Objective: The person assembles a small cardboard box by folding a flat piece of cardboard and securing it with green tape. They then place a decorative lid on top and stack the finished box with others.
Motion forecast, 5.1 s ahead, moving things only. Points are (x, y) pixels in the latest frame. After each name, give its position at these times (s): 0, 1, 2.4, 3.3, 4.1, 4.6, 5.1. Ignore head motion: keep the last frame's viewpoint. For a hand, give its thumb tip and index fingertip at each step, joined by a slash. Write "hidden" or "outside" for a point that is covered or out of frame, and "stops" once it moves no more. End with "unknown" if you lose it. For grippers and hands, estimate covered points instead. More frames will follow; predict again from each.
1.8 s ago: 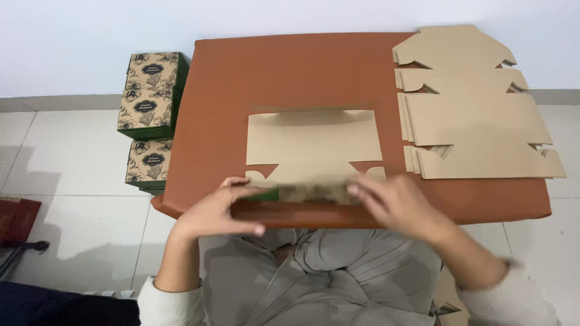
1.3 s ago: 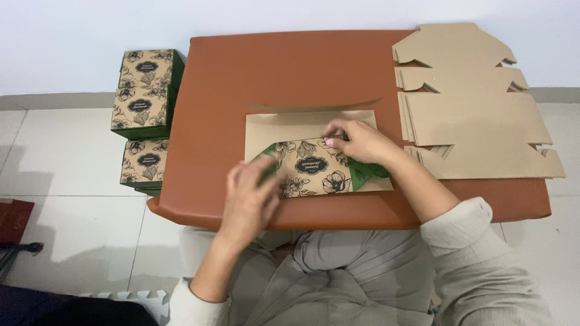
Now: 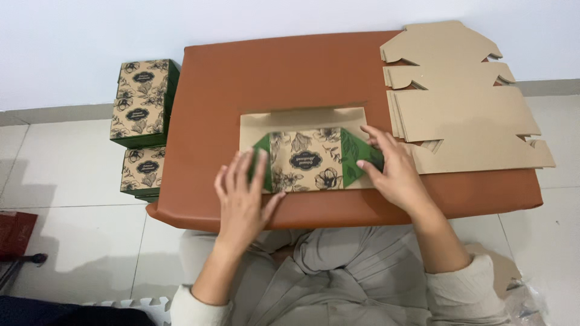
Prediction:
brown cardboard box blank with green floral print: (304, 149) (290, 149) (289, 148) (289, 149) (289, 153) (299, 160) (297, 154)
left hand: (283, 195)/(266, 152) (305, 210)/(318, 195) (312, 186)/(311, 181) (302, 183)/(306, 158) (287, 228)/(283, 187) (308, 224)/(300, 193) (286, 186)/(287, 177)
right hand: (361, 166)/(362, 128) (350, 162)/(349, 175) (349, 187)/(354, 187) (353, 186)/(345, 170) (335, 187)/(327, 183) (312, 235)/(315, 198) (307, 183)/(317, 189)

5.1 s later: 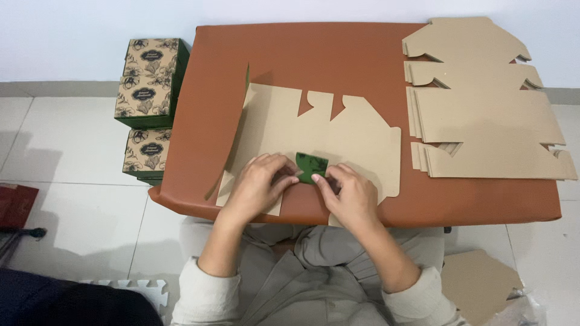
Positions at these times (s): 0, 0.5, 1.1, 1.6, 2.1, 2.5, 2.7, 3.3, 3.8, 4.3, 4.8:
brown cardboard box blank with green floral print: (308, 147) (309, 145) (304, 146) (308, 160) (308, 152) (302, 150) (304, 150) (303, 150) (302, 148) (297, 136) (295, 135)
left hand: (295, 179)/(296, 170) (294, 179)/(293, 174) (269, 229)/(261, 172) (254, 211)/(266, 192) (248, 204)/(251, 188) (244, 190)/(235, 188) (250, 192)/(237, 186) (249, 188)/(234, 160) (247, 189)/(232, 161) (216, 231)/(229, 199) (226, 190)/(213, 200)
right hand: (316, 178)/(326, 184) (300, 180)/(333, 130) (316, 191)/(330, 155) (315, 223)/(318, 191) (296, 194)/(290, 188) (298, 187)/(303, 189) (297, 185)/(304, 184) (252, 183)/(265, 147) (301, 180)/(291, 163) (303, 166)/(289, 157) (247, 195)/(247, 182)

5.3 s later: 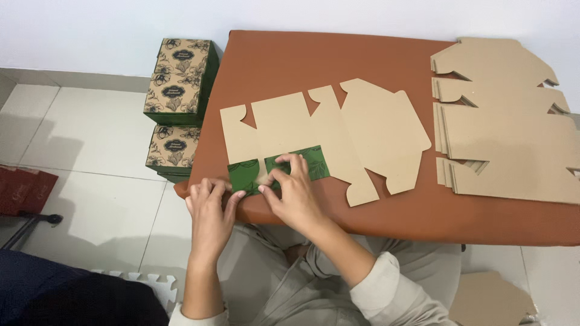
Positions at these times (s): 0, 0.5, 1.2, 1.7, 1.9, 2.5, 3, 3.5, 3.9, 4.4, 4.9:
brown cardboard box blank with green floral print: (319, 143) (318, 142) (316, 148) (304, 138) (330, 130) (334, 131) (333, 129) (334, 131) (333, 135) stops
left hand: (244, 193)/(232, 196) (243, 194)/(226, 195) (194, 213)/(198, 183) (236, 218)/(251, 198) (297, 234)/(314, 212) (344, 238)/(345, 176) (332, 190)/(313, 151) (360, 218)/(353, 177) (382, 185)/(385, 176) (383, 178)/(383, 173) (382, 178)/(384, 172)
right hand: (262, 191)/(270, 188) (262, 190)/(264, 179) (274, 212)/(267, 215) (407, 149)/(382, 146) (434, 162)/(415, 131) (360, 235)/(371, 189) (370, 232)/(378, 196) (413, 195)/(406, 179) (413, 199)/(407, 191) (415, 181)/(430, 162) (409, 184)/(433, 153)

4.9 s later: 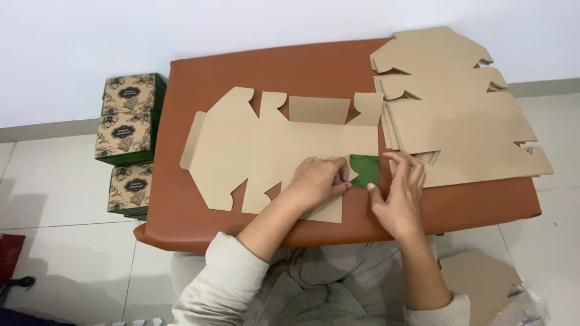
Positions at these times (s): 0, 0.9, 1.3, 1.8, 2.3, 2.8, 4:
brown cardboard box blank with green floral print: (286, 152) (279, 156) (279, 156) (274, 158) (267, 185) (264, 179) (263, 181)
left hand: (343, 185)/(345, 179) (301, 226)/(276, 184) (304, 241)/(289, 202) (293, 242)/(269, 204) (263, 257)/(277, 226) (273, 215)/(260, 195) (270, 212)/(261, 192)
right hand: (370, 187)/(385, 154) (333, 228)/(342, 186) (307, 250)/(309, 214) (289, 258)/(291, 220) (328, 237)/(312, 228) (315, 208)/(329, 186) (317, 218)/(305, 202)

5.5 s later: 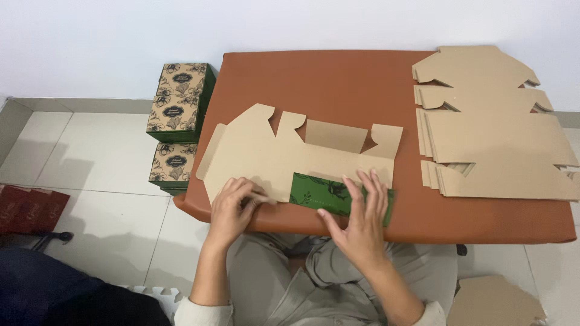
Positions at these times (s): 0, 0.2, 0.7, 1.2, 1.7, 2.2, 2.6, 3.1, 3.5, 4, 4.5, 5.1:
brown cardboard box blank with green floral print: (297, 168) (297, 168) (292, 168) (295, 164) (294, 162) (294, 162) (290, 166) (311, 152) (310, 149) (310, 150) (310, 152) (315, 153)
left hand: (265, 198)/(266, 199) (261, 200)/(263, 199) (275, 208)/(284, 206) (284, 203)/(279, 202) (287, 200)/(267, 193) (277, 201)/(269, 192) (242, 235)/(252, 215) (262, 205)/(264, 200) (250, 198)/(247, 200) (251, 199)/(239, 197) (258, 205)/(244, 193) (313, 234)/(308, 238)
right hand: (323, 211)/(342, 177) (314, 213)/(320, 186) (319, 208)/(304, 167) (324, 215)/(330, 211) (299, 198)/(301, 188) (314, 191)/(304, 190) (333, 207)/(300, 207) (288, 201)/(280, 194) (283, 189)/(284, 190) (257, 200)/(268, 167) (302, 190)/(296, 166) (318, 232)/(307, 216)

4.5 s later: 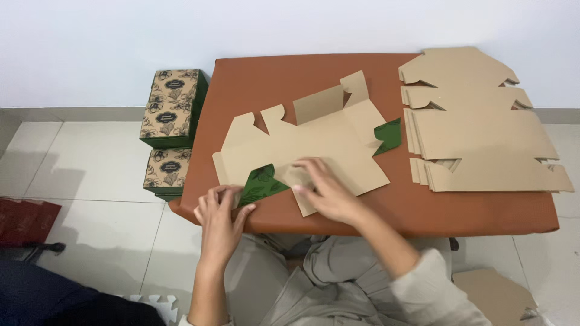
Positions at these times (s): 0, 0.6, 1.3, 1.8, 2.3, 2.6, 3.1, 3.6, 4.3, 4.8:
brown cardboard box blank with green floral print: (304, 152) (309, 153) (312, 148) (314, 149) (329, 159) (311, 160) (298, 180) (293, 169) (301, 169) (306, 161)
left hand: (255, 206)/(241, 194) (309, 232)/(305, 236) (291, 222)/(280, 223) (281, 220)/(278, 220) (323, 253)/(317, 217) (232, 204)/(233, 198) (267, 234)/(287, 225) (273, 196)/(266, 172) (316, 267)/(270, 210) (291, 231)/(281, 204)
right hand: (298, 190)/(291, 167) (315, 230)/(303, 215) (335, 221)/(337, 216) (360, 226)/(345, 216) (402, 203)/(398, 196) (397, 177)/(396, 160) (333, 282)/(342, 263) (352, 181)/(343, 163) (371, 254)/(351, 190) (356, 223)/(349, 166)

